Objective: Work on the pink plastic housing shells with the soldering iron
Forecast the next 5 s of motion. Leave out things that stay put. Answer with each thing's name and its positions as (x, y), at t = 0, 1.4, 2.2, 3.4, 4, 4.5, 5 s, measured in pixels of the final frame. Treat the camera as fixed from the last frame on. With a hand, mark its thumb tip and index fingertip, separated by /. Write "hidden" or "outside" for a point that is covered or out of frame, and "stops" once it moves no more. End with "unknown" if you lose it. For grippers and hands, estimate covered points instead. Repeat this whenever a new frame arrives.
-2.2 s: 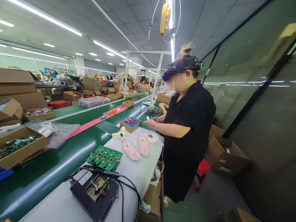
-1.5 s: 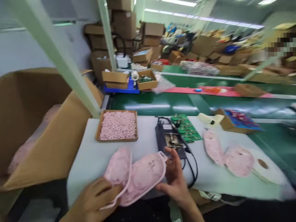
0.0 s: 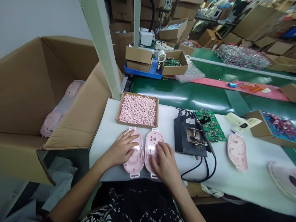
pink plastic housing shell: (134, 154) (129, 142) stops
pink plastic housing shell: (154, 152) (150, 140) stops
left hand: (133, 149)/(138, 146) (146, 107)/(142, 108) (152, 104)/(151, 103) (135, 131)/(136, 131) (142, 123)/(141, 125) (143, 122)/(144, 122) unknown
right hand: (152, 156)/(155, 146) (147, 106)/(148, 105) (148, 101)/(148, 100) (146, 130)/(141, 128) (146, 125)/(143, 122) (147, 123)/(144, 118) (145, 124)/(145, 124)

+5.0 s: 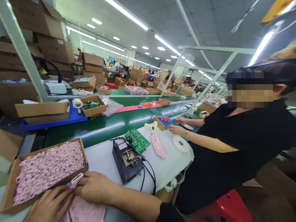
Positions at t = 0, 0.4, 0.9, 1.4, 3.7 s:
right hand: (77, 194)/(79, 194) (78, 203)/(72, 204) (79, 201)/(73, 202) (82, 195)/(78, 194) (91, 189)/(93, 188)

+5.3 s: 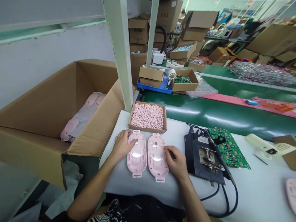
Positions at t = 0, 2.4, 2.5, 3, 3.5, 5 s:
pink plastic housing shell: (137, 154) (154, 166) (154, 167) (150, 188) (149, 188) hidden
black soldering iron: (220, 159) (220, 159) (220, 159) (220, 159) (220, 159) (232, 154)
left hand: (133, 140)/(131, 133) (155, 156)/(150, 141) (155, 156)/(150, 141) (155, 169)/(158, 150) (153, 170)/(156, 151) unknown
right hand: (167, 150)/(164, 150) (158, 163)/(154, 144) (159, 163)/(154, 144) (161, 169)/(154, 153) (160, 171)/(153, 154) (235, 160)/(233, 144)

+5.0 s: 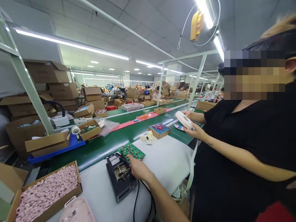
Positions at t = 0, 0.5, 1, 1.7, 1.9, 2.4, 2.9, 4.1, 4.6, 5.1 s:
black soldering iron: (129, 163) (138, 171) outside outside outside outside outside outside outside (93, 219)
right hand: (132, 166)/(127, 157) (136, 181)/(129, 174) outside outside outside outside outside outside unknown

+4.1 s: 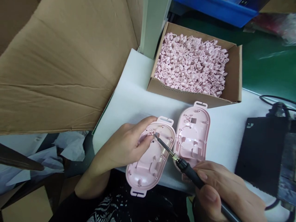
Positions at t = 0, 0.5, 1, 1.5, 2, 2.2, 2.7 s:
pink plastic housing shell: (150, 156) (147, 152) (136, 132) stops
black soldering iron: (191, 173) (214, 169) (238, 164) (236, 159) (231, 156) (230, 155) hidden
left hand: (151, 135)/(159, 120) (148, 132)/(153, 115) (183, 125)/(185, 125) (188, 116)/(179, 119) (184, 117)/(175, 121) (185, 117)/(175, 121) (182, 118)/(175, 123)

